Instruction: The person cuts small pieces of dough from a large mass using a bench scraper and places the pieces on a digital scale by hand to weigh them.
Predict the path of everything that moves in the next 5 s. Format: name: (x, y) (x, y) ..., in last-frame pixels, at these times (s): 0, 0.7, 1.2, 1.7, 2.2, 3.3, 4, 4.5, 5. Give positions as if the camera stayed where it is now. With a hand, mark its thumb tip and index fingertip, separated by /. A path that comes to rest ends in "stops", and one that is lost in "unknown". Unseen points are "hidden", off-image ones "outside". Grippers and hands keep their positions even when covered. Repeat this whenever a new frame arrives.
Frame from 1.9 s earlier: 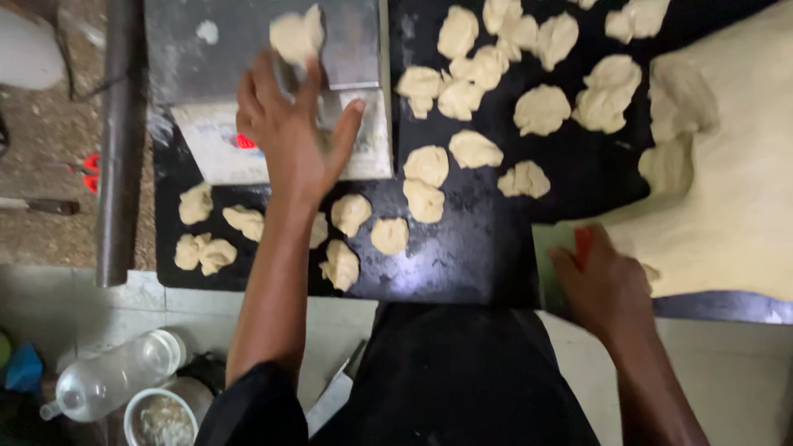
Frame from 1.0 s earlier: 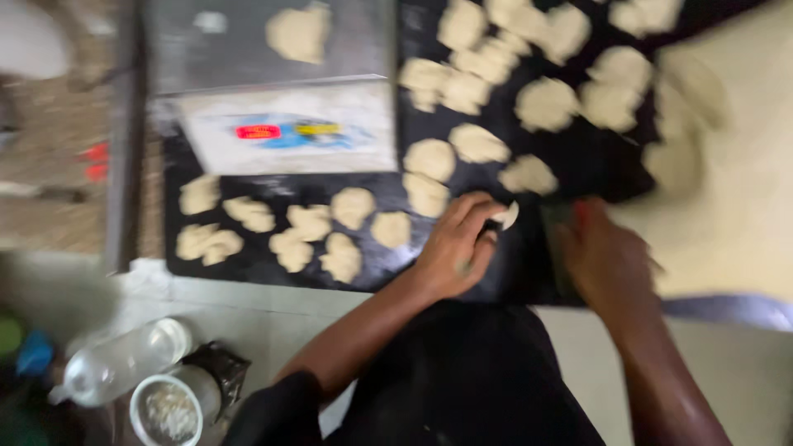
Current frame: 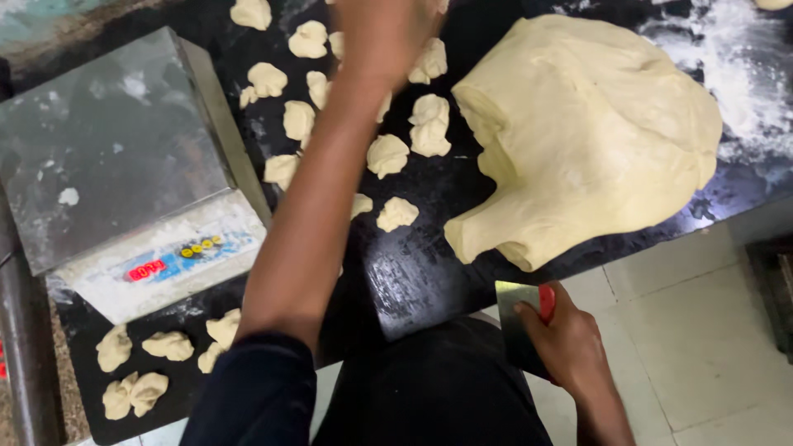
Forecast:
metal bench scraper with red handle: (525, 325) (524, 306) (417, 245) (475, 278) (463, 240) (476, 246) (551, 270) (451, 253) (454, 259)
small dough piece: (439, 6) hidden hidden (416, 47) stops
small dough piece: hidden hidden (387, 275) (165, 147) (165, 147) (96, 327) (175, 331) stops
small dough piece: hidden hidden hidden hidden hidden hidden hidden (445, 267) (201, 171)
left hand: (457, 62)/(466, 58) (434, 287)/(444, 252) (374, 283)/(377, 261) (213, 197)/(205, 193) (436, 253)/(439, 246) (140, 336)/(117, 334) (454, 250)/(461, 215) (420, 279)/(427, 257) (221, 197)/(153, 176)
right hand: (519, 306)/(538, 294) (515, 288)/(537, 280) (412, 244)/(426, 226) (461, 266)/(486, 249) (449, 232)/(470, 215) (457, 233)/(487, 215) (544, 250)/(573, 240) (433, 245)/(451, 226) (445, 250)/(464, 226)

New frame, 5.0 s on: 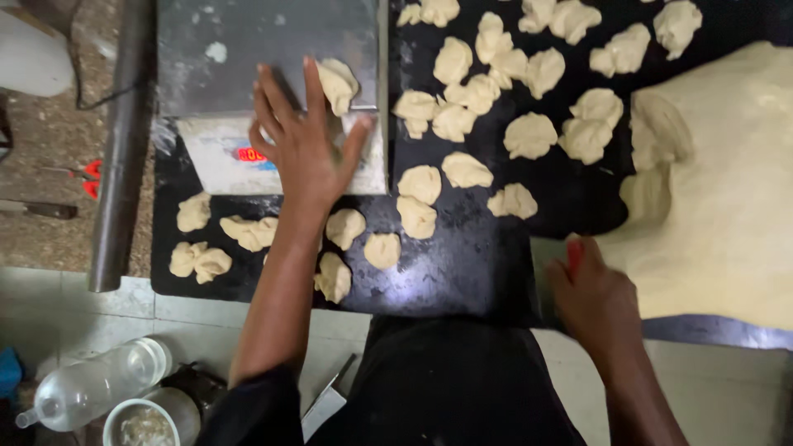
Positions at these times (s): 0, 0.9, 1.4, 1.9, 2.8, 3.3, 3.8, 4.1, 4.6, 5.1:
metal bench scraper with red handle: (555, 275) (638, 300) (566, 248) (571, 245) outside (581, 206) (699, 293) (768, 302) (739, 334) (630, 365)
small dough piece: (336, 84) (321, 94) (321, 94) (405, 227) (425, 264) stops
left hand: (357, 122)/(305, 74) (551, 272)/(558, 265) (397, 157)/(362, 122) (376, 263)/(383, 236) (606, 278)/(613, 234) (538, 310)/(545, 301) (545, 308)/(550, 281) (551, 306)/(551, 284) (561, 312)/(572, 258) (523, 319)/(550, 288)
right hand: (552, 262)/(579, 245) (621, 267)/(653, 267) (559, 229)/(589, 218) (563, 226)/(595, 215) (788, 283)/outside (583, 224)/(596, 213) (756, 263)/(732, 246) outside (770, 316)/outside (653, 337)/(664, 336)

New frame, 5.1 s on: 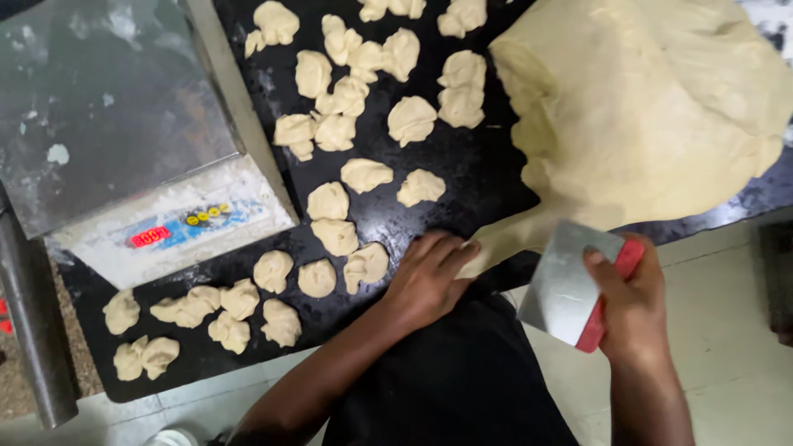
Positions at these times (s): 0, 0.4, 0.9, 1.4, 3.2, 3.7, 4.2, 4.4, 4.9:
metal bench scraper with red handle: (576, 285) (477, 256) (453, 248) (510, 277) (496, 283) (569, 316) (450, 244) (437, 246) (506, 288)
small dough piece: hidden (446, 250) (281, 187) (124, 143) outside hidden hidden hidden hidden
small dough piece: hidden hidden hidden hidden hidden hidden (436, 256) (355, 236) (137, 143)
left hand: (471, 281)/(481, 244) (430, 270)/(440, 250) (297, 213)/(269, 183) (393, 233)/(387, 209) outside (480, 277)/(504, 248) (425, 274)/(435, 253) (346, 248)/(337, 214) (360, 240)/(357, 235)
right hand: (585, 252)/(597, 246) (484, 263)/(505, 244) (454, 236)/(468, 217) (508, 249)/(536, 230) (499, 264)/(522, 249) (574, 289)/(600, 281) (450, 241)/(475, 225) (433, 239)/(451, 223) (499, 262)/(527, 246)

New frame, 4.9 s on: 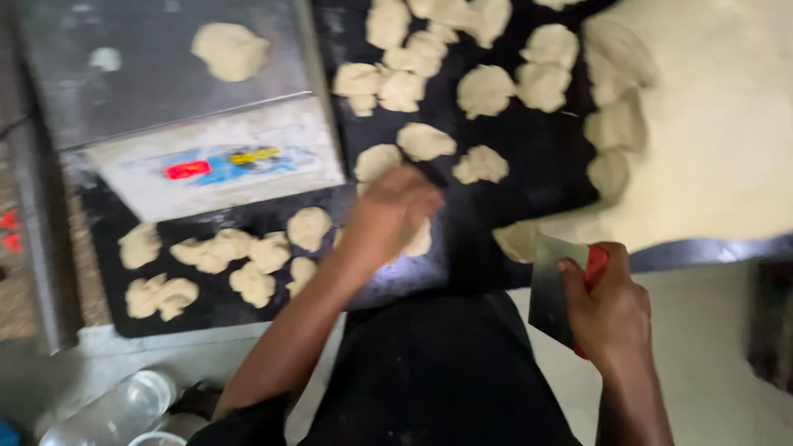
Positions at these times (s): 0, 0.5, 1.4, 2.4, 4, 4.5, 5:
metal bench scraper with red handle: (564, 291) (547, 255) (569, 306) (512, 247) (544, 295) (605, 344) (537, 240)
small dough piece: hidden hidden hidden (491, 253) (288, 28) hidden hidden
left hand: (432, 209)/(429, 204) (492, 239)/(501, 227) outside (465, 258)/(479, 243) (315, 46)/outside (588, 258)/(595, 212) (485, 248)/(499, 237)
right hand: (564, 264)/(595, 254) (547, 240)/(570, 232) (577, 279)/(604, 271) (514, 233)/(538, 220) (553, 270)/(575, 269) (621, 323)/(646, 321) (540, 217)/(565, 205)

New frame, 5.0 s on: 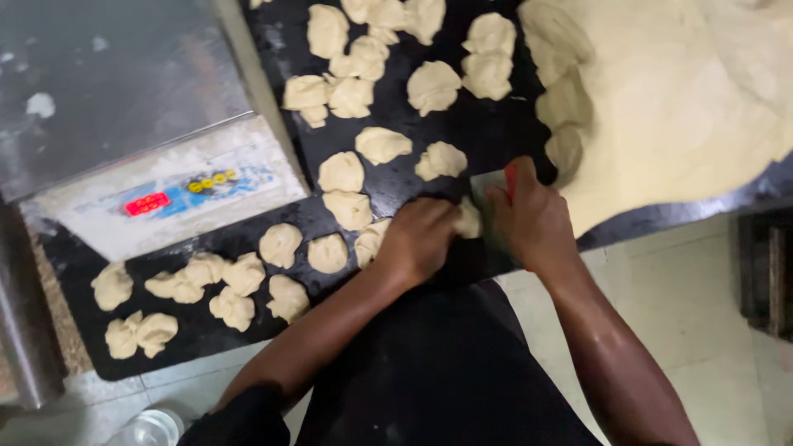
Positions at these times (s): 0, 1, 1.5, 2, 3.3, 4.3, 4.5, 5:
metal bench scraper with red handle: (493, 211) (521, 212) (518, 248) (565, 282) (540, 217) (525, 215) (526, 207) (539, 190)
small dough piece: (466, 219) (180, 78) (148, 60) hidden hidden hidden hidden hidden
small dough piece: hidden hidden hidden hidden (136, 83) (173, 92) (173, 92) (215, 126)
tiny dough scrap: hidden hidden hidden hidden hidden (469, 214) (374, 175) hidden
left hand: (444, 229)/(454, 216) (489, 222)/(492, 214) (153, 64)/(130, 44) outside (242, 150)/(182, 117) (455, 222)/(465, 203) (361, 189)/(363, 156) (154, 172)/(144, 158)
right hand: (491, 188)/(512, 170) (520, 190)/(550, 176) (517, 219)/(544, 205) (571, 256)/(591, 249) (531, 194)/(559, 176) (518, 191)/(533, 173) (518, 187)/(543, 172) (503, 176)/(534, 162)

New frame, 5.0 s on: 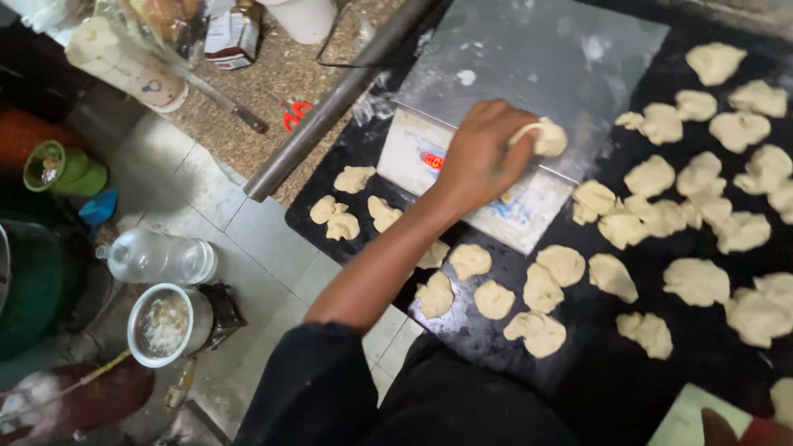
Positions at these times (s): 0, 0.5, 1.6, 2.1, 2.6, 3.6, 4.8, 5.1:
metal bench scraper with red handle: (706, 419) (708, 404) (728, 380) outside outside outside outside outside
small dough piece: (545, 136) (358, 111) stops
small dough piece: hidden hidden hidden hidden (659, 439) (563, 135) (560, 120) (613, 328)
left hand: (520, 134)/(525, 121) (342, 134)/(347, 141) outside/(638, 445) outside (613, 428)/(643, 415) (545, 142)/(530, 123) (568, 148)/(565, 111) (566, 337)/(560, 321)
right hand: (683, 374)/(724, 395) (689, 382)/(734, 397) (720, 388)/(745, 401) outside outside outside outside outside

